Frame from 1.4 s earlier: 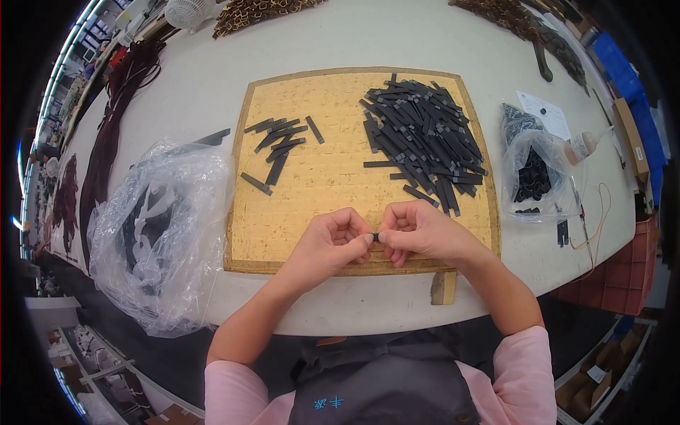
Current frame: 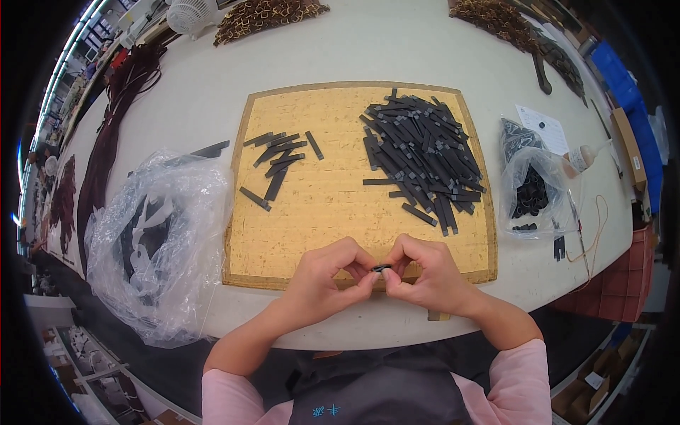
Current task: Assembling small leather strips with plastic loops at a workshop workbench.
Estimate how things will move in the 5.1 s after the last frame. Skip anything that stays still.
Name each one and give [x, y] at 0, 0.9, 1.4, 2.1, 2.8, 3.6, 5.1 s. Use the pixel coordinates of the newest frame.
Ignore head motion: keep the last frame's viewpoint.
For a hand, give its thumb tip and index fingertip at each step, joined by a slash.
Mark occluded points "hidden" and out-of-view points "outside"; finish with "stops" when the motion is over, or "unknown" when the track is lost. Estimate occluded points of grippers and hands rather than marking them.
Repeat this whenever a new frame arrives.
left hand: [373, 277]/[370, 270] [363, 270]/[373, 257] [363, 268]/[374, 256] [362, 265]/[372, 253] [363, 266]/[367, 257] [372, 269]/[379, 253] [373, 265]/[385, 251]
right hand: [385, 276]/[392, 267] [389, 272]/[392, 264] [389, 272]/[389, 263] [389, 269]/[392, 260] [382, 269]/[390, 259] [390, 261]/[380, 259] [385, 258]/[386, 259]

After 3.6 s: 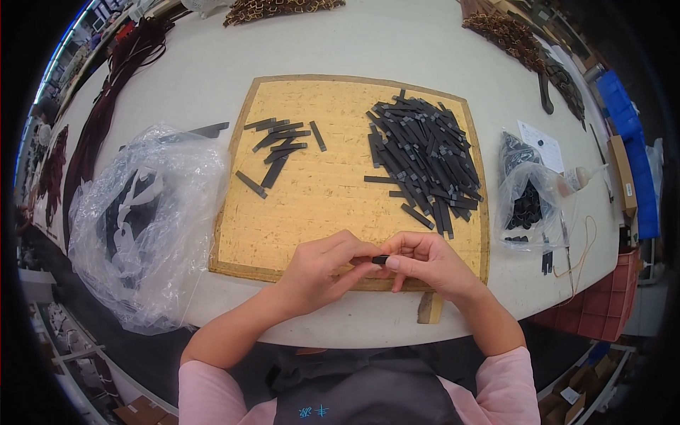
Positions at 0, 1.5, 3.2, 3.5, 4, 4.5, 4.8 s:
small black leather loop: [380, 259] [381, 262] [376, 247] [375, 246] [382, 241] [394, 229] [398, 234]
left hand: [368, 267]/[378, 252] [369, 264]/[383, 250] [368, 251]/[368, 251] [371, 248]/[369, 249] [375, 249]/[372, 248] [382, 242]/[374, 243] [385, 248]/[378, 247]
right hand: [387, 260]/[377, 258] [381, 257]/[382, 259] [381, 243]/[382, 246] [383, 249]/[382, 246] [387, 243]/[390, 240] [403, 227]/[401, 226] [406, 226]/[404, 228]

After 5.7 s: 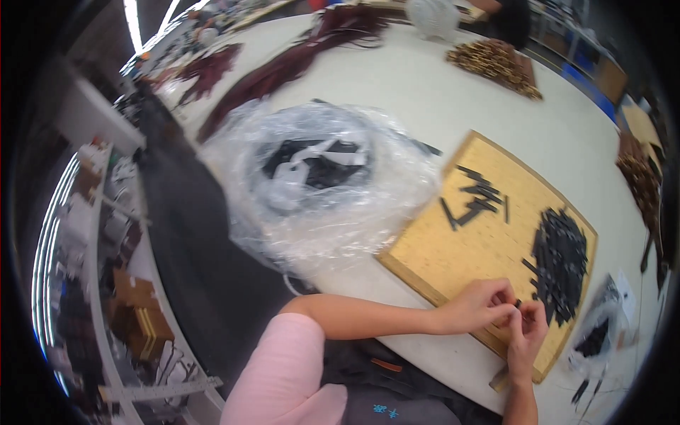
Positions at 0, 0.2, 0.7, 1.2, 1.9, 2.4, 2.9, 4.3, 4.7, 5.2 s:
small black leather loop: [517, 304] [508, 300] [506, 319] [506, 318] hidden hidden hidden hidden hidden hidden
left hand: [513, 309]/[507, 307] [502, 305]/[500, 299] [504, 329]/[516, 311] [499, 325]/[516, 309] [510, 282]/[508, 272] [544, 302]/[539, 295] [522, 277]/[520, 274] [530, 322]/[531, 322] [536, 341]/[537, 342] [533, 347]/[533, 351]
right hand: [515, 311]/[517, 311] [509, 304]/[508, 304] [516, 314]/[504, 321] [513, 316]/[503, 317] [506, 263]/[499, 257] [529, 269]/[526, 264] [517, 269]/[524, 268] [513, 264]/[524, 266] [526, 271]/[530, 269] [519, 275]/[530, 270]

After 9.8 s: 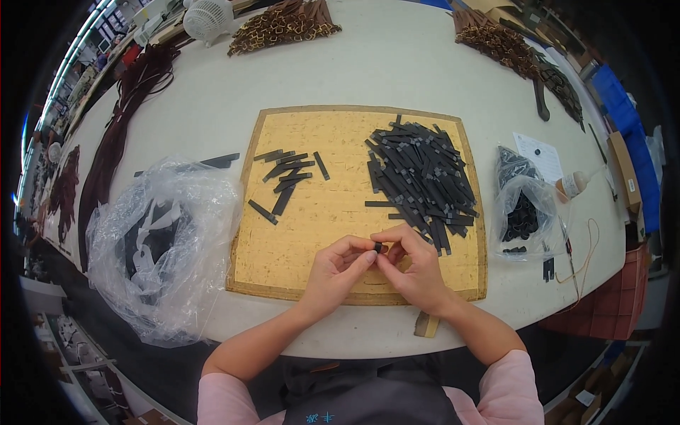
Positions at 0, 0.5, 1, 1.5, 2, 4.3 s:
left hand: [371, 255]/[375, 246] [375, 265]/[378, 263] [377, 266]/[379, 263] [377, 267]/[379, 264] [368, 264]/[370, 262] [282, 178]/[272, 149]
right hand: [381, 254]/[377, 238] [390, 261]/[385, 251] [391, 261]/[391, 255] [385, 262]/[389, 257] [373, 265]/[385, 259] [361, 257]/[353, 240]

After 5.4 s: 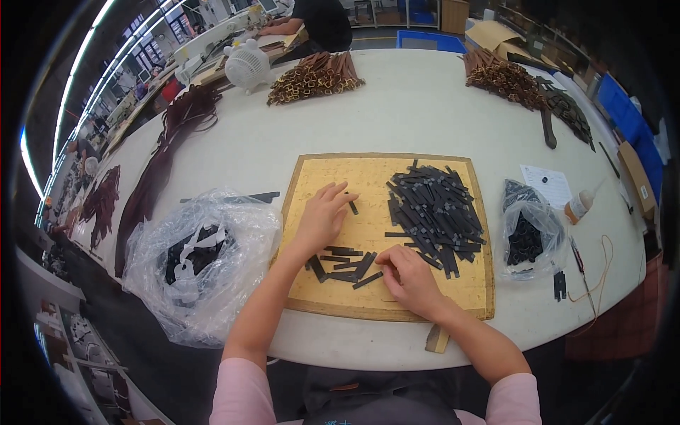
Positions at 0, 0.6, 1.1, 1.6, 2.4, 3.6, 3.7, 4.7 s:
single black leather strip: [352, 204] [370, 242] [400, 278] [391, 281] [387, 302] [397, 285] [397, 286] [389, 293]
left hand: [346, 212]/[353, 198] [367, 237]/[366, 233] [379, 279]/[379, 269] [376, 277]/[373, 284] [383, 301]/[391, 303] [388, 292]/[387, 289] [388, 292]/[387, 289] [387, 298]/[385, 298]
right hand: [387, 270]/[384, 264] [385, 267]/[382, 260] [396, 284]/[401, 279] [404, 280]/[398, 283] [402, 281]/[393, 292] [402, 287]/[400, 283] [402, 288]/[400, 284] [399, 302]/[395, 295]

